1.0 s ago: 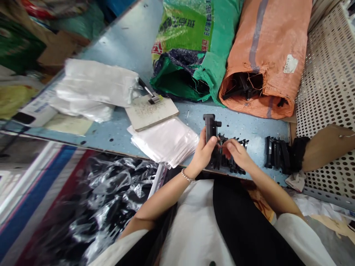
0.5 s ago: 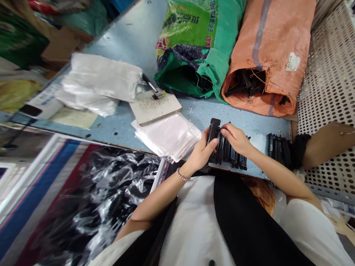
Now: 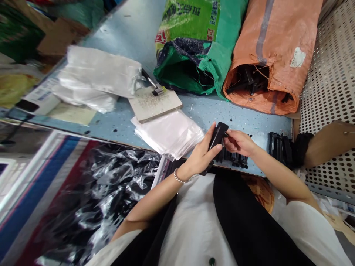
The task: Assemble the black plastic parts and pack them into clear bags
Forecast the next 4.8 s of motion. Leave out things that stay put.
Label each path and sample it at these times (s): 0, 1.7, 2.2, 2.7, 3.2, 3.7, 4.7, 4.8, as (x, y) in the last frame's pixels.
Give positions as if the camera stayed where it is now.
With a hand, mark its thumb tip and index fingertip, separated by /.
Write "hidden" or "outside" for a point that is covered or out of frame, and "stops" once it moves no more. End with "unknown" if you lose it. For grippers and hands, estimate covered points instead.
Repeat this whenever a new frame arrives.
bunch of black plastic parts: (216, 142) (183, 135) (200, 135) (189, 151) (195, 146) (184, 148) hidden hidden
clear plastic bag: (170, 132) (170, 132) (177, 132) (179, 137) (178, 141) (175, 141) hidden hidden
bunch of black plastic parts: hidden (192, 139) (192, 139) (192, 139) (192, 139) (192, 139) (213, 126) (214, 121)
left hand: (220, 144)/(214, 123) (174, 135)/(178, 126) (179, 140)/(178, 141) (173, 138)/(174, 139) (161, 139)/(171, 133) (166, 146)/(171, 127) unknown
right hand: (225, 129)/(226, 142) (184, 154)/(187, 145) (200, 146)/(199, 148) (201, 151)/(187, 163) (202, 146)/(188, 156) (193, 147)/(180, 160) (224, 119)/(218, 117) (226, 119)/(220, 112)

